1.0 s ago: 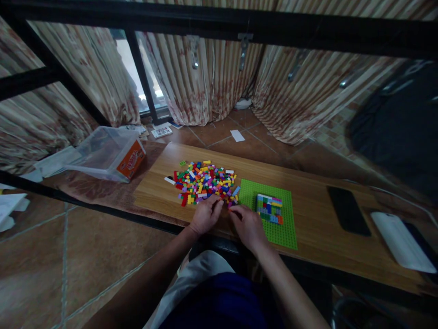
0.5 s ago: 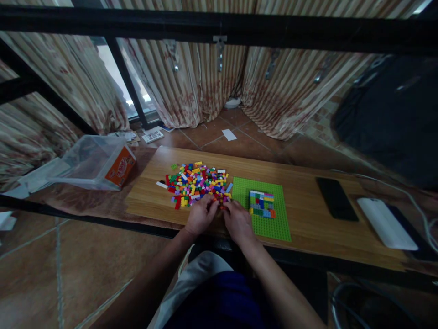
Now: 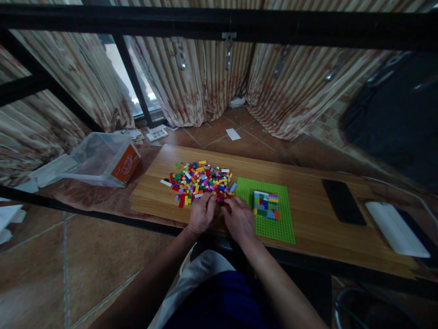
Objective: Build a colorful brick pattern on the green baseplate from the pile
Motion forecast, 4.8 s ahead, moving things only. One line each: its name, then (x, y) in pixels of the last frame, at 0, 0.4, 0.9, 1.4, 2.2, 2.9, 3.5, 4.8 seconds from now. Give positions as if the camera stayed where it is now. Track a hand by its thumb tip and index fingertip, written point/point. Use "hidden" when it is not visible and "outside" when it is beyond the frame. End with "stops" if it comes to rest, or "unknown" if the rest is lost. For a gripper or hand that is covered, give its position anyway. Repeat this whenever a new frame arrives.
small dark brick: hidden hidden hidden (252, 199) (276, 197) hidden hidden hidden
right hand: (225, 207)/(222, 203) (222, 205)/(221, 204) (222, 202)/(219, 203) (255, 201)/(255, 197) (277, 199)/(275, 196) (268, 198)/(261, 197) (268, 198)/(262, 196) (267, 193)/(266, 192)

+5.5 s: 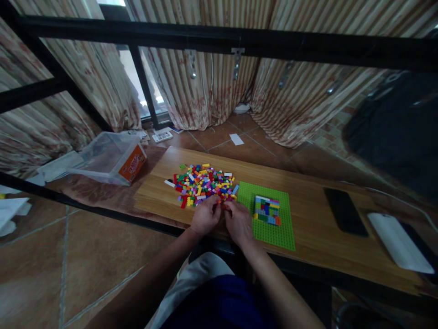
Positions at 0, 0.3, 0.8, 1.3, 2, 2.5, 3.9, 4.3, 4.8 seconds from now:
long light blue brick: (235, 189) (235, 189) hidden hidden (295, 214) (281, 211) (276, 204) stops
right hand: (227, 211)/(221, 206) (234, 202)/(229, 200) (238, 193)/(230, 188) (240, 196)/(235, 198) (298, 218)/(294, 215) (285, 216)/(284, 215) (281, 208)/(275, 208) (280, 209)/(277, 208) (273, 203)/(277, 201)

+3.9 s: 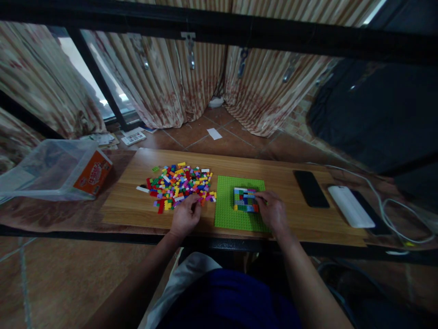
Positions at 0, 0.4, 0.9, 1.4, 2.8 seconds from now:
left hand: (199, 203)/(201, 200) (199, 203)/(201, 200) (199, 203)/(201, 200) (199, 203)/(201, 200) (190, 204)/(196, 199)
right hand: (257, 197)/(252, 197) (256, 198)/(254, 197) (250, 193)/(254, 191) (249, 193)/(252, 192) (215, 209)/(208, 207)

